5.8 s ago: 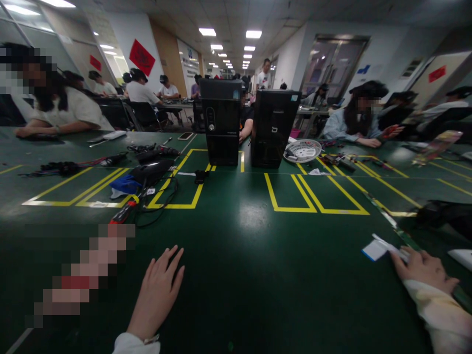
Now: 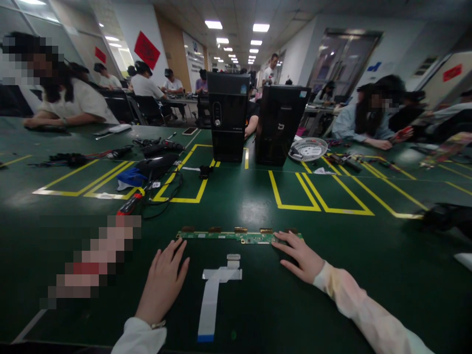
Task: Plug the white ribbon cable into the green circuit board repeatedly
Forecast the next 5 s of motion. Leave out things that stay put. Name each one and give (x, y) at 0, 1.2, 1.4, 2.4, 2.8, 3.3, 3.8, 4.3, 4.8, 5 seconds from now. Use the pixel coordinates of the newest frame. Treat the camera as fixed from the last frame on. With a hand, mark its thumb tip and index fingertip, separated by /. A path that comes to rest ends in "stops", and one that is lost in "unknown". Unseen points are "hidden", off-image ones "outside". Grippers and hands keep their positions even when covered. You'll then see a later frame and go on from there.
white ribbon cable: (212, 288) (217, 272) (225, 269) (229, 267) (229, 266) (229, 264) (230, 262) (229, 262) (233, 273) (233, 273)
long green circuit board: (240, 236) (226, 237) stops
left hand: (188, 260)/(186, 242) (250, 296)/(249, 266) (258, 287)/(257, 260) (265, 281)/(257, 256) (264, 281)/(257, 255) (260, 281)/(258, 256) (260, 279)/(259, 255) (264, 280)/(258, 254) (213, 273)/(213, 250) (197, 275)/(195, 253)
right hand: (282, 261)/(272, 244) (267, 259)/(257, 243) stops

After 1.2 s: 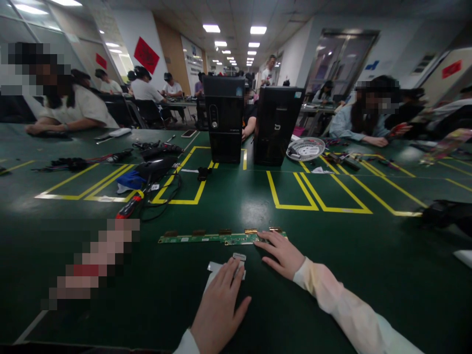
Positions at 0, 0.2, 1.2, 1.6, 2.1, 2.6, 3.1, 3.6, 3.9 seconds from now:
white ribbon cable: (215, 272) (223, 270) (227, 267) (227, 267) (226, 265) (227, 262) (226, 262) (231, 273) (231, 273)
left hand: (247, 296)/(246, 266) (255, 287)/(254, 260) (262, 281)/(254, 256) (261, 281)/(254, 255) (257, 281)/(255, 256) (257, 279)/(256, 255) (261, 279)/(255, 254) (211, 274)/(210, 251) (194, 276)/(193, 254)

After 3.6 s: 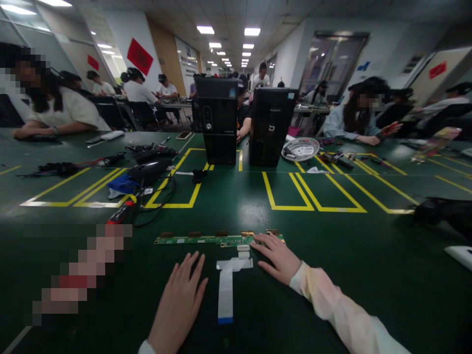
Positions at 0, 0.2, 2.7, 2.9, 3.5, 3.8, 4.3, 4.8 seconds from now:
white ribbon cable: (226, 278) (226, 278) (376, 237) (376, 237) (375, 236) (375, 236) (374, 236) (377, 252)
long green circuit board: (220, 239) (220, 239) (400, 239) stops
left hand: (206, 279)/(205, 255) (189, 283)/(188, 259) (195, 274)/(192, 253) stops
right hand: (260, 263)/(251, 244) (260, 263)/(251, 244) (395, 257)/(405, 253) unknown

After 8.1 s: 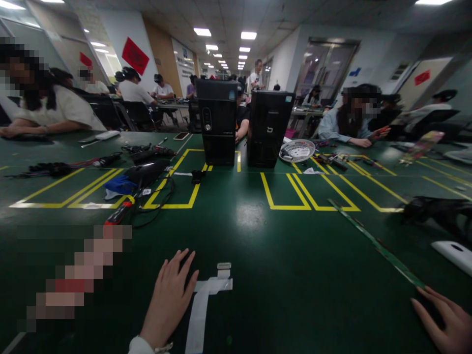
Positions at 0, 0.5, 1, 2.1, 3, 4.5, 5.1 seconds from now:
white ribbon cable: (201, 299) (201, 299) (201, 299) (201, 299) (213, 293) (227, 260) (227, 259)
long green circuit board: hidden hidden hidden (233, 223) (222, 234) stops
left hand: (197, 274)/(193, 253) (196, 274)/(194, 253) (197, 274)/(193, 254) (196, 274)/(193, 253) (211, 293)/(218, 269) (254, 276)/(252, 252) (256, 274)/(251, 251)

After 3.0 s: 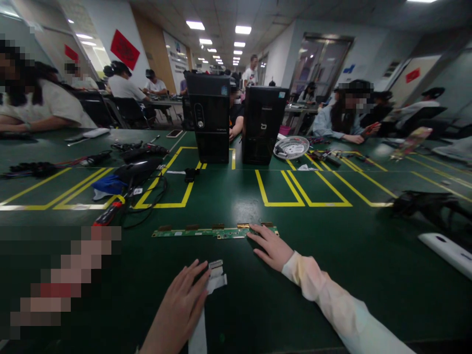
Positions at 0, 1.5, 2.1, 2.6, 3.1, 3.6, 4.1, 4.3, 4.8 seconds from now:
white ribbon cable: (207, 291) (221, 257) (222, 256) (221, 257) (220, 256) (220, 255) (227, 259) (223, 266) (223, 266)
left hand: (205, 291)/(212, 267) (248, 272)/(246, 249) (250, 271)/(246, 248) (249, 271)/(244, 250) (251, 270)/(245, 248) (250, 269)/(246, 246) (231, 262)/(227, 242) (205, 275)/(199, 254) (197, 279)/(194, 257)
right hand: (256, 250)/(247, 235) (257, 249)/(248, 236) (255, 250)/(247, 235) (254, 250)/(246, 236) (255, 250)/(246, 236) (255, 250)/(246, 236) (255, 250)/(247, 236) (255, 250)/(246, 237) (245, 262)/(235, 244)

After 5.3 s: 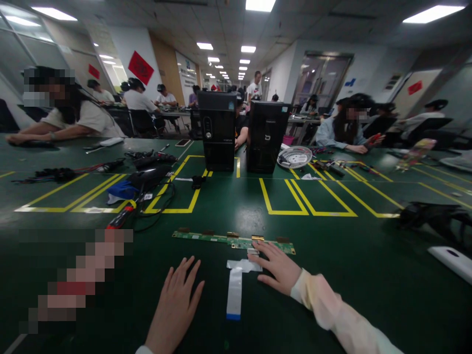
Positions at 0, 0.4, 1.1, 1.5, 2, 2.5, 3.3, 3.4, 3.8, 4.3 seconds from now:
white ribbon cable: (236, 277) (298, 289) (358, 259) (367, 241) (372, 239) (375, 253) (349, 259) (332, 259) (261, 270) (216, 294)
long green circuit board: (232, 241) (312, 264) (378, 257) (389, 243) stops
right hand: (259, 279)/(248, 256) (324, 316)/(319, 284) (380, 283)/(389, 276) (385, 259)/(394, 255) (390, 255)/(396, 252) (390, 254)/(397, 255) (363, 269)/(360, 260) (346, 269)/(342, 259) (275, 281)/(270, 263) (234, 308)/(225, 282)

